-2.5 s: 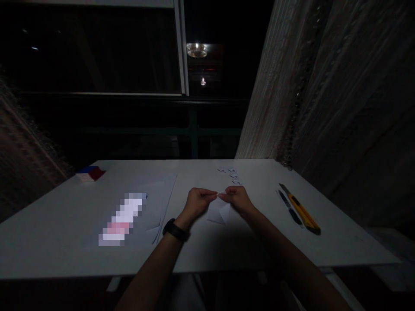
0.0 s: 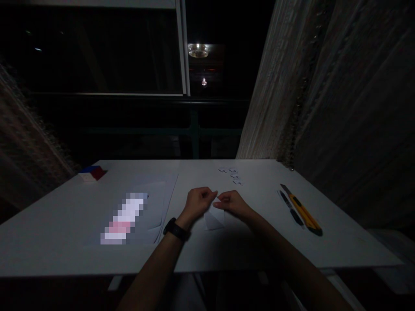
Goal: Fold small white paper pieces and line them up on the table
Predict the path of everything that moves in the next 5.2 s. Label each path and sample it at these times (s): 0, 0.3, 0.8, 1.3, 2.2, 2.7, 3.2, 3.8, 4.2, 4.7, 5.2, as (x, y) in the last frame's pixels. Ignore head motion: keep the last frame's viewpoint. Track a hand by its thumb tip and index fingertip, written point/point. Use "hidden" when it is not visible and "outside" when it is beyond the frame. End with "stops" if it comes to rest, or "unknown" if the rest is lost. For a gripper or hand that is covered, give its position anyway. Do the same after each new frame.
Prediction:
folded white paper: (215, 215) (219, 215) (216, 212) (219, 208) (220, 202) (217, 198) (219, 195) (219, 197) (219, 196) (218, 193) (216, 197)
left hand: (217, 193)/(213, 200) (219, 194)/(217, 198) (216, 192)/(213, 197) (217, 193)/(214, 198) (214, 190)/(212, 192) (213, 188)/(210, 182) (217, 196)/(215, 189) (216, 190)/(219, 189) (218, 194)/(218, 194) (214, 192)/(215, 192) (214, 193)/(214, 191)
right hand: (214, 206)/(221, 207) (214, 203)/(227, 206) (214, 201)/(220, 205) (219, 193)/(223, 198) (221, 192)/(222, 193) (222, 193)/(222, 191) (223, 192)/(225, 180) (227, 191)/(226, 189) (226, 190)/(228, 178) (220, 191)/(220, 194) (225, 187)/(221, 194)

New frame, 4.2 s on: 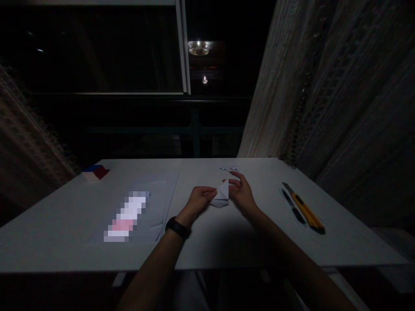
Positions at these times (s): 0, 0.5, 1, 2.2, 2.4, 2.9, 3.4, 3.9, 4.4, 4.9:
left hand: (219, 192)/(219, 192) (216, 191)/(216, 191) (215, 191)/(215, 189) (215, 190)/(216, 194) (216, 193)/(216, 194) (218, 195)/(216, 189) (215, 191)/(214, 189) (217, 191)/(216, 183) (214, 186)/(214, 183) (213, 186)/(212, 181)
right hand: (227, 188)/(229, 177) (221, 189)/(221, 193) (226, 185)/(222, 192) (221, 190)/(227, 198) (222, 189)/(225, 197) (227, 189)/(222, 195) (220, 192)/(217, 193) (221, 190)/(217, 189) (221, 189)/(218, 185) (222, 191)/(221, 186)

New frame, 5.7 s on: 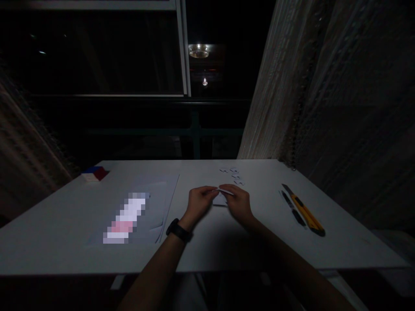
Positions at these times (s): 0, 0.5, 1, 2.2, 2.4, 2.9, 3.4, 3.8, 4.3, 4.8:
right hand: (223, 192)/(219, 189) (226, 189)/(222, 181) (224, 195)/(221, 186) (221, 192)/(221, 188) (222, 192)/(221, 188) (220, 194)/(221, 193) stops

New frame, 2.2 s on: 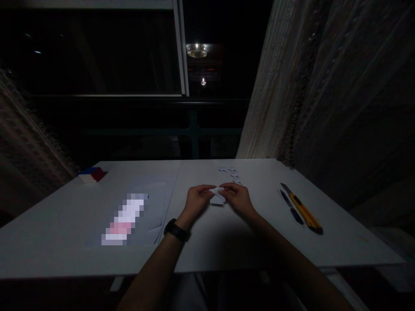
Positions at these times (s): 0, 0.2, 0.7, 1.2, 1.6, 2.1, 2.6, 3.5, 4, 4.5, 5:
right hand: (220, 192)/(220, 188) (221, 191)/(220, 188) (219, 194)/(220, 193) (219, 192)/(221, 194) (220, 192)/(221, 194) (220, 191)/(221, 193) (218, 193)/(220, 193) (216, 198)/(218, 193) (220, 194)/(217, 191) (217, 194)/(222, 197) (220, 192)/(224, 199)

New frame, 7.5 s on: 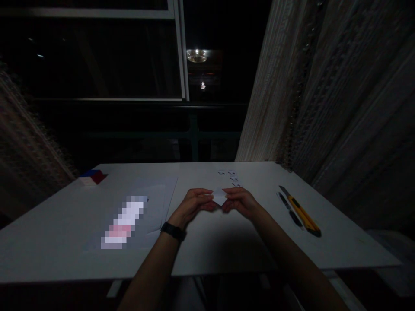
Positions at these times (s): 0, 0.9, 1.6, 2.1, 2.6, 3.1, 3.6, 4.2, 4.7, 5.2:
left hand: (214, 198)/(214, 193) (212, 197)/(214, 196) (216, 198)/(214, 197) (217, 200)/(215, 199) (217, 202)/(214, 203) (218, 199)/(216, 199) (216, 196)/(210, 202) (214, 194)/(209, 199) stops
right hand: (227, 199)/(219, 193) (227, 199)/(220, 198) (216, 206)/(218, 197) (216, 208)/(217, 196) (215, 209)/(215, 199) (214, 204)/(217, 206) (214, 202)/(216, 211) (216, 198)/(215, 210) (217, 196)/(217, 211) (218, 195)/(220, 211)

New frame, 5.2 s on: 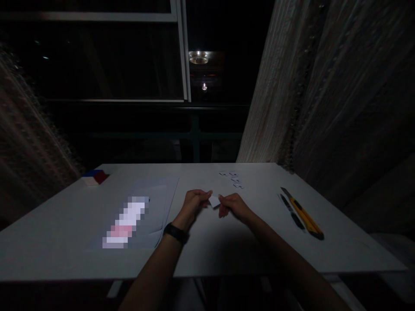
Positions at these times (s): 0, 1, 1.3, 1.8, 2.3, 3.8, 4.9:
right hand: (219, 196)/(221, 213) (215, 204)/(219, 215) (214, 209)/(217, 215) (218, 204)/(223, 209) (220, 198)/(221, 206) (220, 200)/(218, 194) (220, 196)/(219, 190)

